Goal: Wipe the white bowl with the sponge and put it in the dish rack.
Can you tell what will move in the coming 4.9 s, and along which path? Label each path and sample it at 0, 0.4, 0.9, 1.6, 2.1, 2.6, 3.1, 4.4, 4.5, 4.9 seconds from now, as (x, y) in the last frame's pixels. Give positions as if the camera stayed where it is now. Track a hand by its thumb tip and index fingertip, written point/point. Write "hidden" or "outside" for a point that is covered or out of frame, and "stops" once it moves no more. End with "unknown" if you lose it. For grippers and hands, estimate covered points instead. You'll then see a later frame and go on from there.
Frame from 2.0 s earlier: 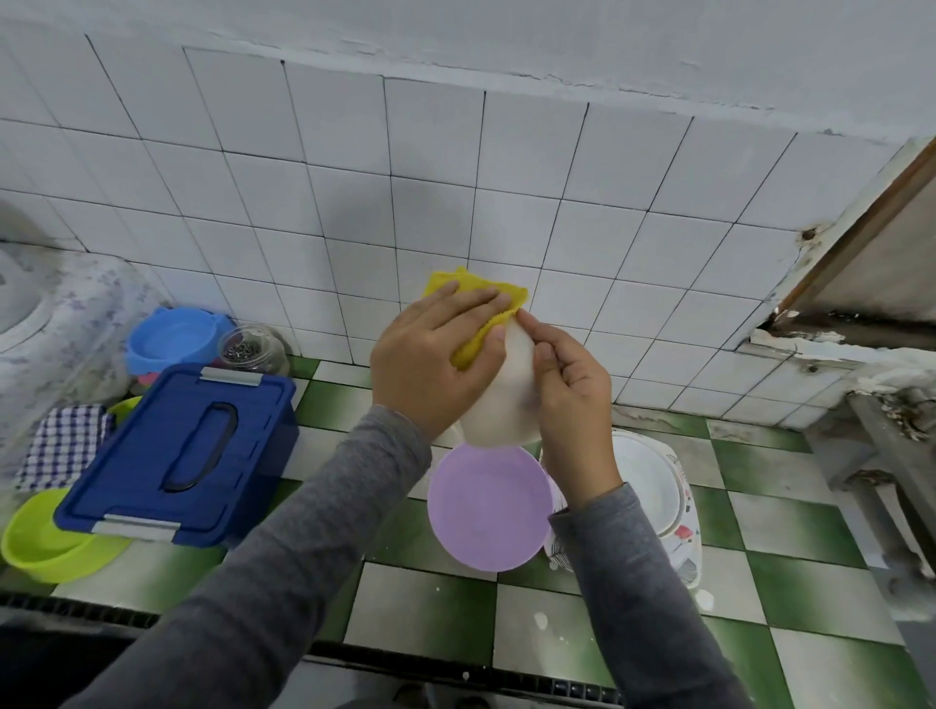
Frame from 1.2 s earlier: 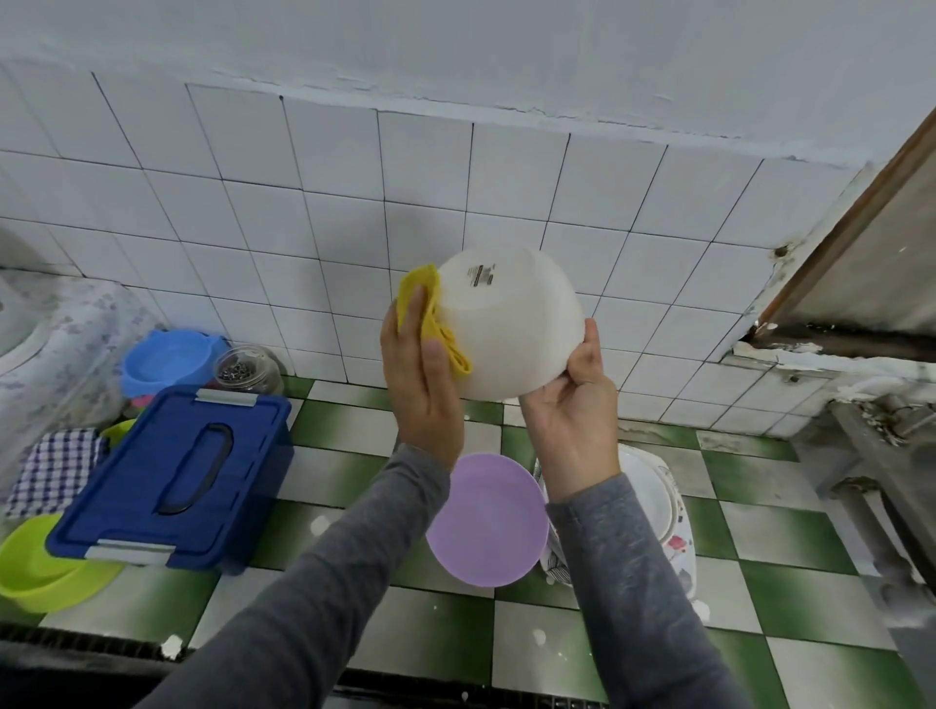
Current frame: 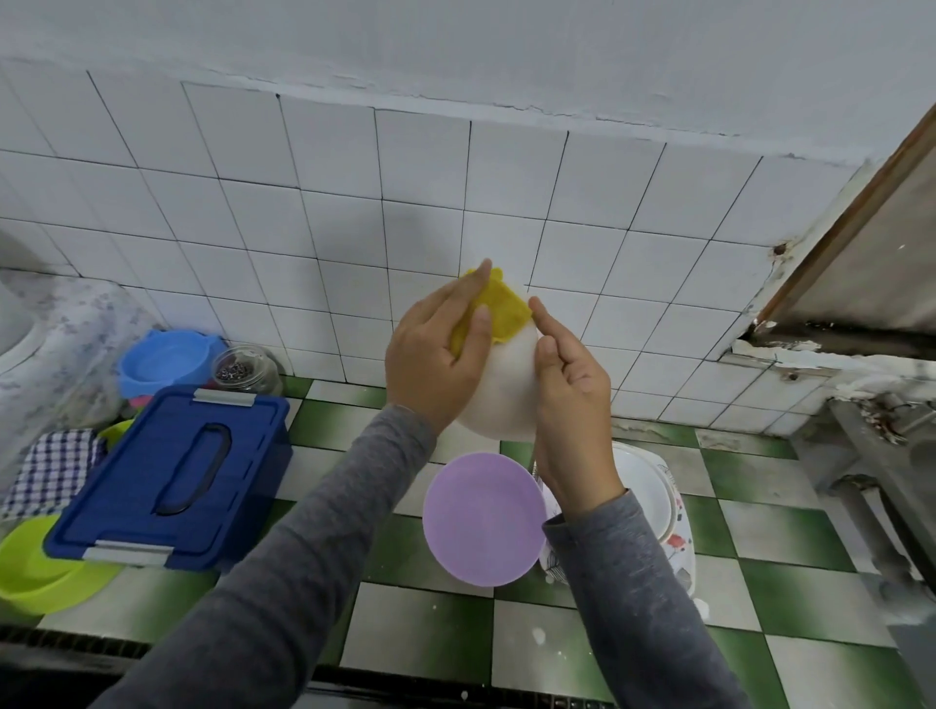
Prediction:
yellow sponge cloth: (488, 310) (491, 318) (451, 312) (492, 299) (483, 325) (489, 324) (491, 336) (657, 400) (700, 417) outside
white bowl: (503, 377) (510, 376) (522, 346) (536, 300) (539, 366) (561, 350) (553, 364) (701, 473) (753, 499) outside
left hand: (479, 305)/(486, 264) (487, 322)/(501, 286) (438, 296)/(461, 273) (487, 317)/(489, 273) (477, 307)/(502, 288) (479, 305)/(498, 275) (477, 316)/(499, 295) (659, 405)/(672, 372) (710, 427)/(718, 392) outside
right hand: (541, 336)/(534, 300) (551, 328)/(535, 301) (603, 321)/(589, 295) (566, 307)/(578, 280) (600, 324)/(586, 302) (627, 350)/(625, 324) (613, 340)/(635, 309) (652, 511)/(772, 452) (701, 534)/(828, 479) outside

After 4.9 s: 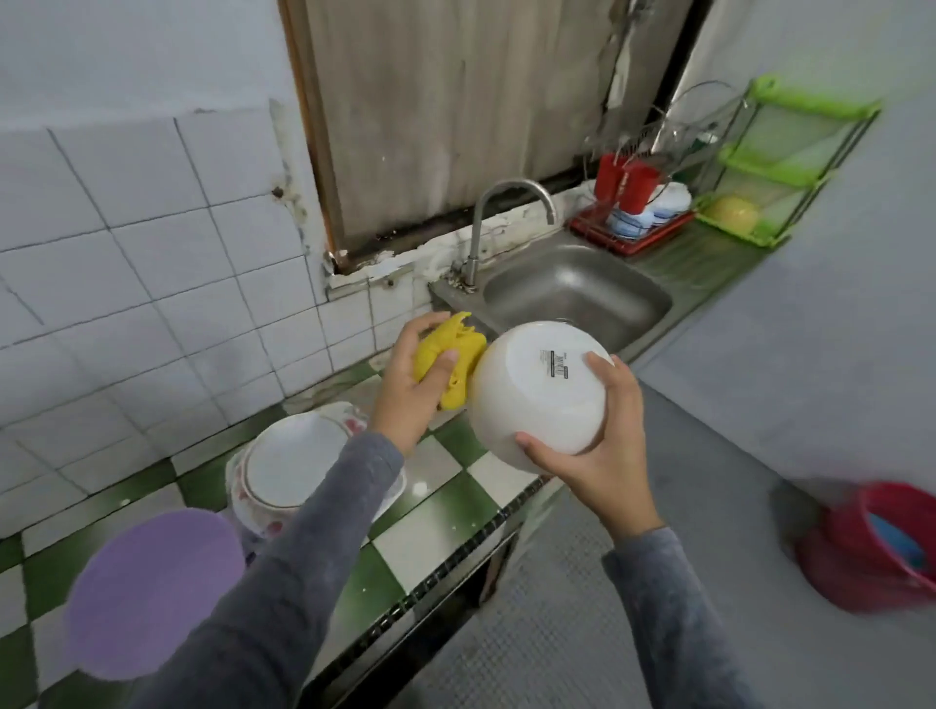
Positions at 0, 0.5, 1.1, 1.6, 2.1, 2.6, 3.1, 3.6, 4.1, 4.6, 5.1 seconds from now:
yellow sponge cloth: (449, 360) (699, 353) (749, 261) (763, 237) (745, 222) (710, 211) (703, 212) (709, 206) (712, 204) (705, 213) (675, 249)
white bowl: (541, 395) (797, 388) (832, 286) (832, 248) (807, 227) (759, 209) (745, 208) (739, 209) (742, 204) stops
left hand: (455, 347)/(451, 315) (707, 343)/(715, 326) (764, 267)/(757, 243) (775, 244)/(767, 221) (757, 227)/(740, 209) (720, 215)/(705, 198) (712, 216)/(697, 202) (720, 211)/(705, 199) (722, 211)/(710, 194) (715, 221)/(697, 203) (684, 253)/(665, 237)
right hand: (520, 438)/(582, 357) (786, 413)/(850, 366) (820, 293)/(879, 266) (831, 251)/(873, 231) (812, 227)/(836, 212) (762, 205)/(781, 204) (740, 210)/(768, 210) (737, 203)/(761, 210) (739, 208)/(752, 204) (716, 226)/(713, 230) (683, 253)/(678, 259)

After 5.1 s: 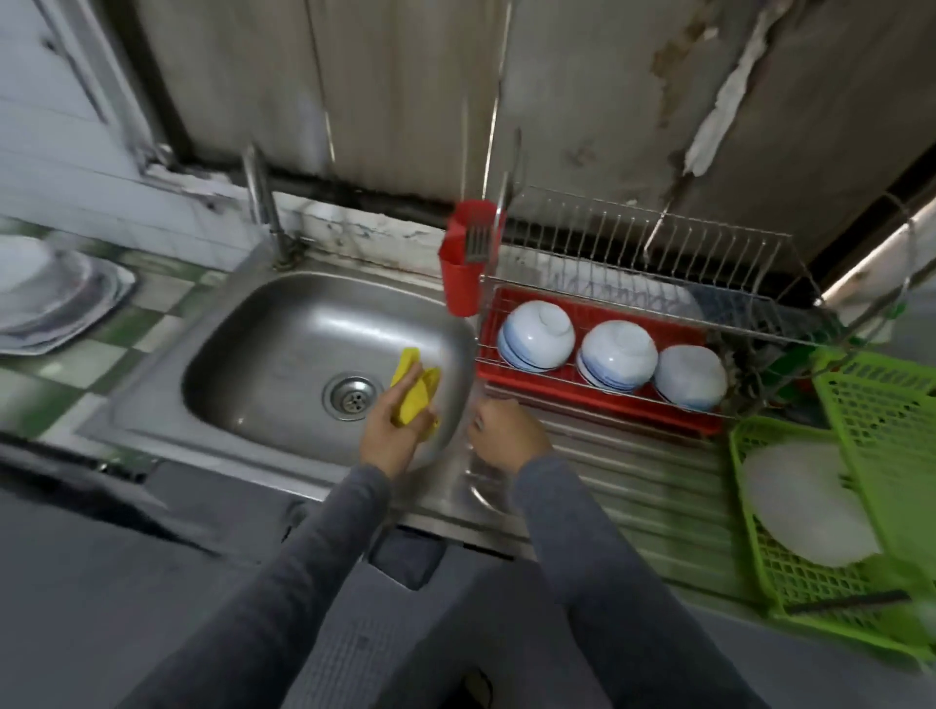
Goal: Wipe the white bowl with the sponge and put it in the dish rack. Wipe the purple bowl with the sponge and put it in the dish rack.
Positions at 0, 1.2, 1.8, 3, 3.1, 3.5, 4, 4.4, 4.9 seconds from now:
yellow sponge cloth: (414, 390) outside outside outside outside outside outside outside outside
left hand: (432, 412)/(416, 363) outside outside outside outside outside outside outside outside
right hand: (473, 422)/(479, 427) outside outside outside outside outside outside outside outside

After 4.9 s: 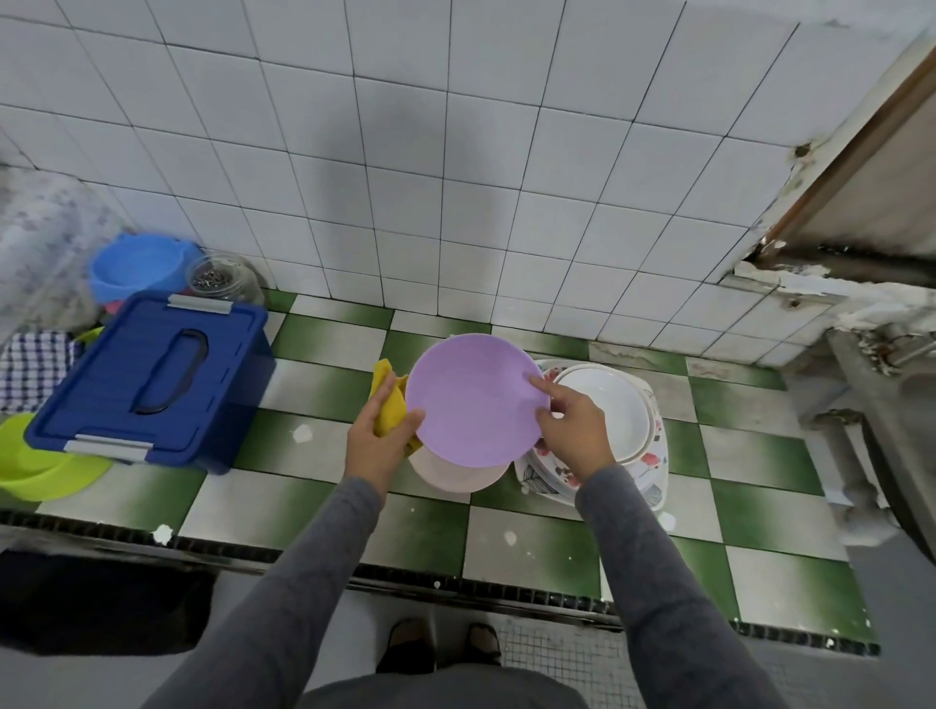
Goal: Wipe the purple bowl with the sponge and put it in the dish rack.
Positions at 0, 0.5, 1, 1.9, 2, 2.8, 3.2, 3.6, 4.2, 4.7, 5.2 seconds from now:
yellow sponge cloth: (389, 405) (390, 396) (400, 399) (392, 406) (393, 406) (399, 396) (395, 394) (394, 390) (395, 390) (413, 353) (499, 335)
purple bowl: (475, 399) (482, 402) (491, 397) (520, 379) (524, 380) (536, 382) (534, 381) (528, 380) (523, 375) (501, 390) (449, 373)
left hand: (421, 412)/(394, 374) (417, 412)/(398, 370) (425, 413)/(404, 370) (413, 416)/(389, 373) (412, 416)/(389, 372) (419, 408)/(396, 366) (415, 404)/(394, 363) (416, 401)/(394, 360) (417, 402)/(395, 360) (431, 362)/(402, 313) (527, 363)/(492, 309)
right hand: (544, 407)/(532, 377) (513, 428)/(529, 383) (516, 421)/(544, 367) (549, 388)/(552, 342) (551, 388)/(553, 340) (552, 393)/(558, 340) (544, 393)/(546, 341) (534, 397)/(529, 346) (524, 402)/(514, 351) (556, 364)/(550, 337) (538, 342)/(516, 320)

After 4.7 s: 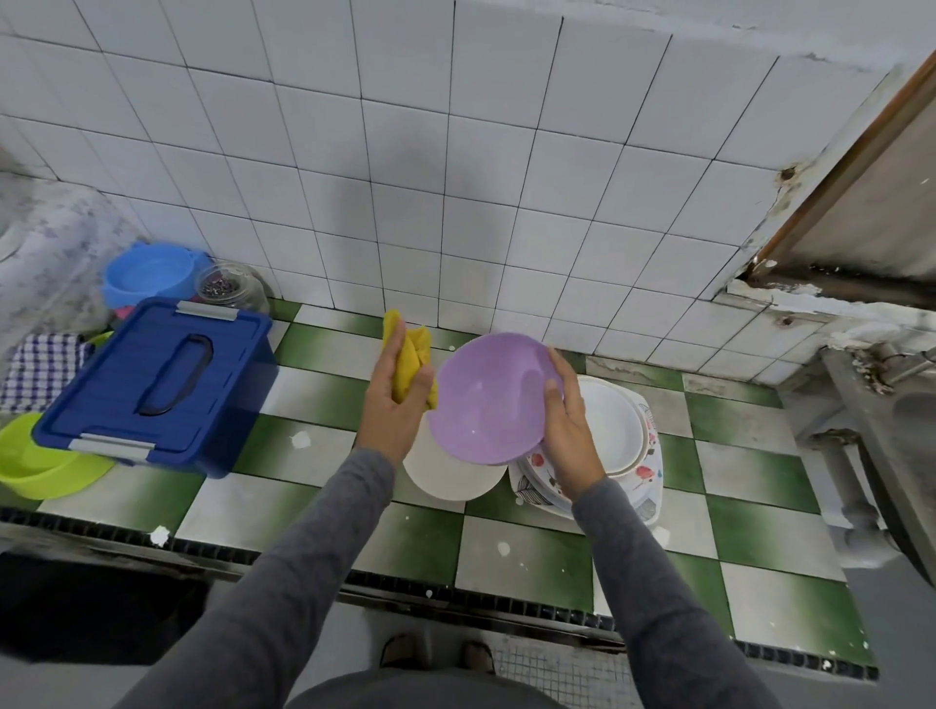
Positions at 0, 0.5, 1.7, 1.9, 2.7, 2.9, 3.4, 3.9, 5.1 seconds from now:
yellow sponge cloth: (409, 360) (493, 344) (489, 331) (474, 315) (465, 348) (495, 375) (511, 307) (482, 281) (518, 372)
purple bowl: (494, 398) (444, 380) (444, 361) (439, 358) (479, 337) (487, 331) (462, 303) (450, 319) (509, 319)
left hand: (427, 369)/(400, 321) (519, 372)/(487, 319) (501, 365)/(489, 314) (494, 347)/(468, 298) (467, 373)/(470, 329) (495, 393)/(505, 371) (530, 340)/(531, 289) (508, 318)/(495, 263) (531, 376)/(556, 349)
right hand: (548, 373)/(542, 347) (529, 351)/(509, 330) (539, 330)/(509, 305) (524, 323)/(501, 293) (551, 287)/(524, 269) (558, 279)/(533, 261) (555, 273)/(530, 250) (541, 284)/(515, 260) (596, 280)/(573, 275)

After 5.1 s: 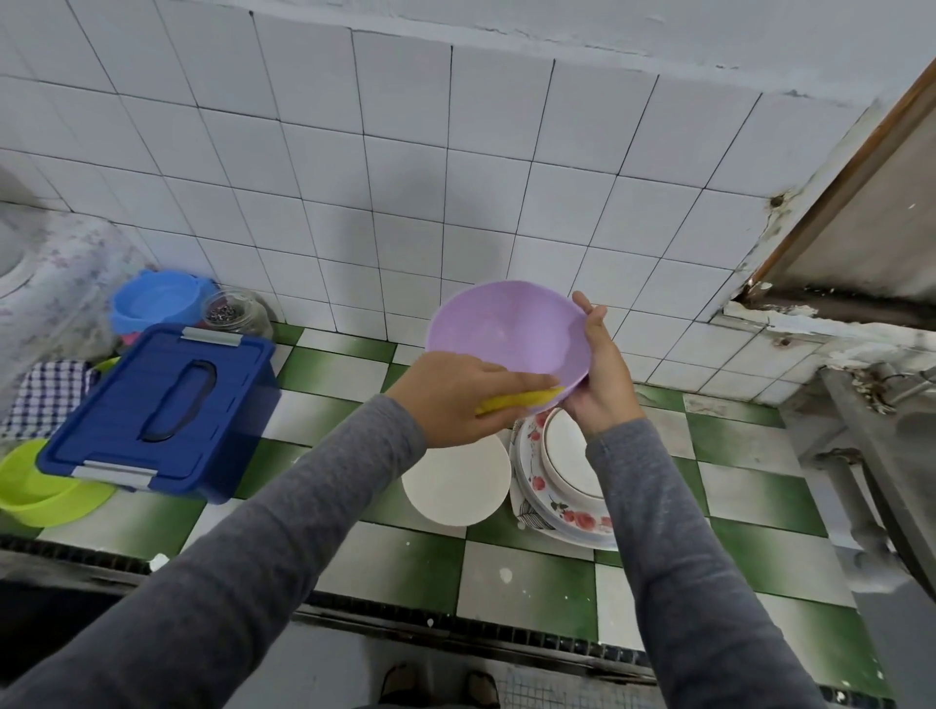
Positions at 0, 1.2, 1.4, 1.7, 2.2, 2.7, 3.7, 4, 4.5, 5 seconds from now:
yellow sponge cloth: (516, 399) (383, 314) (368, 312) (400, 285) (497, 272) (494, 279) (437, 285) (490, 263) (477, 269) (453, 271)
purple bowl: (507, 345) (478, 379) (493, 352) (499, 359) (509, 352) (508, 355) (513, 278) (511, 290) (511, 331) (536, 299)
left hand: (529, 403)/(553, 375) (368, 305)/(349, 284) (349, 294)/(328, 278) (392, 268)/(370, 249) (503, 280)/(516, 251) (506, 285)/(511, 261) (439, 296)/(430, 255) (487, 288)/(502, 250) (466, 280)/(484, 250) (441, 272)/(449, 235)
right hand: (592, 306)/(569, 302) (560, 346)/(557, 318) (570, 323)/(558, 301) (554, 329)/(540, 302) (541, 310)/(533, 271) (545, 311)/(529, 280) (561, 299)/(586, 268) (525, 286)/(535, 240) (563, 290)/(547, 263) (610, 299)/(619, 271)

